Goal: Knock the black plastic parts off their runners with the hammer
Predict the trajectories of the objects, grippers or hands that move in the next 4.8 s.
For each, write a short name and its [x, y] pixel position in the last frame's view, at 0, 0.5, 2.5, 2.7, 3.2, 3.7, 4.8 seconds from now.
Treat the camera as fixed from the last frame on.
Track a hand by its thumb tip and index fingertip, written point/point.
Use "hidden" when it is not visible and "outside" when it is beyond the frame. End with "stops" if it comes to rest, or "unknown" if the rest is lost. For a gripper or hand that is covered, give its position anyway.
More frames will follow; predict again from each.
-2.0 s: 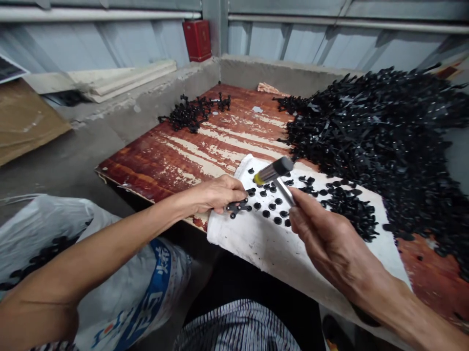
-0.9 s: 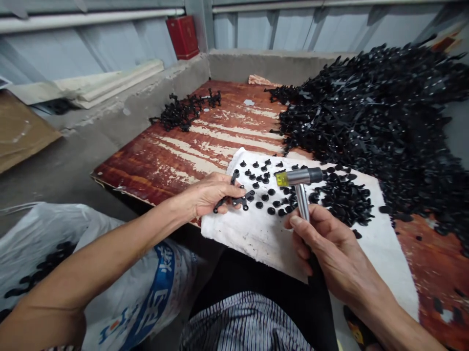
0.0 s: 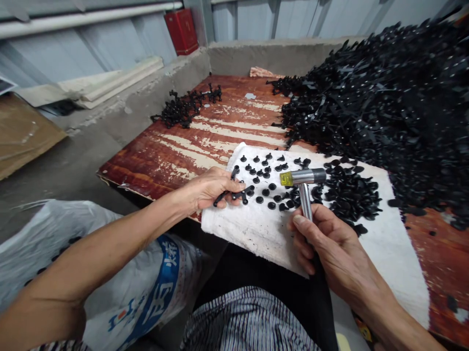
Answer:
small hammer with yellow tip: [309, 224] [309, 222] [275, 197] [297, 203] [305, 213] [307, 212] [310, 217]
branched black plastic runner: [234, 192] [234, 192] [232, 195] [231, 191] [228, 184] [221, 180] [242, 212]
left hand: [245, 188]/[241, 190] [245, 189]/[242, 190] [242, 191]/[241, 192] [238, 186]/[235, 182] [232, 188]/[229, 187] [237, 171]/[231, 173] [255, 200]/[250, 209]
right hand: [292, 214]/[297, 221] [293, 213]/[297, 221] [286, 217]/[265, 181] [293, 209]/[281, 173] [301, 211]/[297, 183] [306, 210]/[300, 183] [294, 205]/[287, 207]

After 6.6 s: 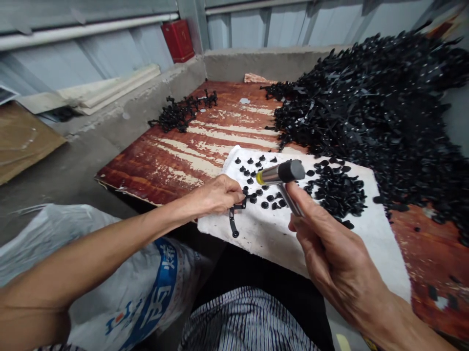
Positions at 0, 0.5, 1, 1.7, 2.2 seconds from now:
small hammer with yellow tip: [299, 214] [280, 205] [275, 211] [281, 223] [313, 225]
branched black plastic runner: [234, 211] [234, 212] [235, 213] [256, 215] [248, 216]
left hand: [241, 198]/[236, 207] [240, 200]/[237, 209] [240, 201]/[237, 210] [249, 217]/[253, 219] [254, 203]/[249, 212]
right hand: [297, 224]/[287, 182] [294, 229]/[272, 190] [288, 228]/[267, 194] [263, 210]/[268, 215] [298, 214]/[293, 217]

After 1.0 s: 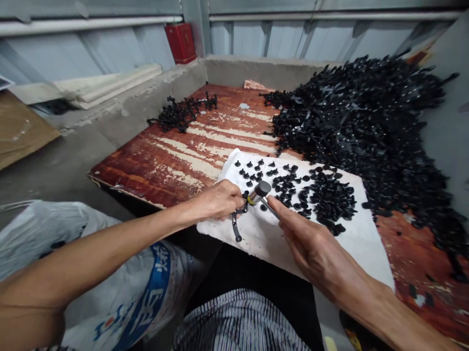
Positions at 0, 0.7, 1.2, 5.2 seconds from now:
small hammer with yellow tip: [276, 213] [282, 224] [312, 227] [364, 226]
branched black plastic runner: [235, 214] [258, 216] [248, 217] hidden
left hand: [240, 202]/[237, 210] [251, 217]/[254, 220] [255, 204]/[250, 213] [297, 101]/[300, 102]
right hand: [288, 229]/[268, 196] [266, 211]/[269, 216] [297, 216]/[292, 219] [374, 222]/[351, 210]

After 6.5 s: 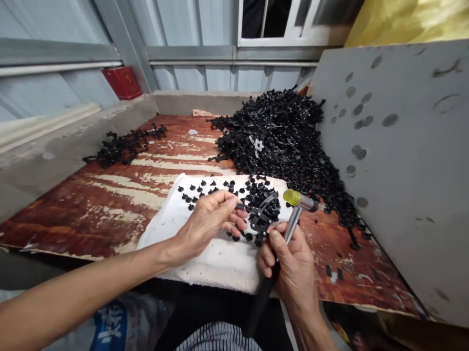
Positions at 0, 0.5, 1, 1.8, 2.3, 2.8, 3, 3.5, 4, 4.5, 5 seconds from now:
small hammer with yellow tip: [284, 246] [275, 254] [274, 250] [275, 243] [275, 242] [274, 242] [274, 242] [275, 241] [276, 241] [265, 245] [214, 209]
branched black plastic runner: [253, 208] [247, 245] [238, 248] [171, 209] [171, 210] [171, 210] [171, 210] [171, 210] [172, 209] [176, 204] [178, 204]
left hand: [240, 199]/[239, 207] [266, 243]/[247, 243] [252, 241]/[239, 240] [182, 205]/[175, 209] [183, 205]/[176, 208] [183, 205]/[175, 208] [183, 205]/[175, 208] [182, 205]/[175, 208] [183, 205]/[176, 208] [185, 204]/[175, 204] [185, 202]/[176, 203]
right hand: [274, 228]/[279, 234] [259, 240]/[267, 240] [255, 240]/[262, 240] [259, 238]/[263, 239] [260, 238]/[263, 239] [259, 239]/[262, 239] [259, 238]/[263, 239] [260, 239]/[263, 239] [261, 239]/[264, 239] [259, 239]/[252, 230] [217, 215]/[201, 191]

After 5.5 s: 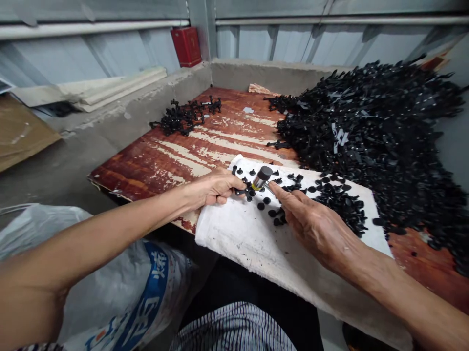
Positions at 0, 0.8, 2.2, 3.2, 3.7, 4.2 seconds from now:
small hammer with yellow tip: [276, 193] [283, 198] [341, 247] [324, 222] [296, 213] [292, 208]
branched black plastic runner: [240, 188] [238, 190] [244, 200] [245, 197] stops
left hand: [244, 189]/[242, 188] [243, 190]/[242, 190] [254, 195]/[255, 196] [252, 195]/[251, 194] [253, 193]/[251, 192] [247, 184]/[245, 186]
right hand: [287, 209]/[266, 182] [291, 207]/[269, 179] [338, 238]/[331, 213] [316, 231]/[302, 191] [313, 232]/[290, 194] [311, 232]/[284, 198]

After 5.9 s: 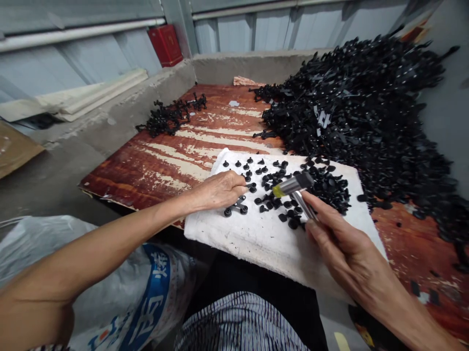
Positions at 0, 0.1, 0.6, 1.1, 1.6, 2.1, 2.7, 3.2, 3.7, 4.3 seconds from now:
small hammer with yellow tip: [311, 216] [304, 209] [273, 187] [272, 188] [297, 227] [302, 226] [326, 236] [322, 235] [319, 244] hidden
branched black plastic runner: [237, 203] [238, 203] [237, 201] [238, 200] [248, 201] [245, 211] [251, 215] stops
left hand: [243, 189]/[233, 194] [242, 190]/[233, 195] [242, 190]/[233, 196] [243, 190]/[234, 198] [254, 194]/[251, 183] [248, 204]/[236, 214] [256, 206]/[241, 215] stops
right hand: [311, 222]/[301, 191] [307, 218]/[293, 186] [292, 205]/[268, 177] [294, 204]/[268, 175] [268, 197]/[277, 203] [282, 218]/[283, 227] [308, 223]/[311, 233] [309, 224]/[305, 232] [307, 226]/[294, 211] unknown

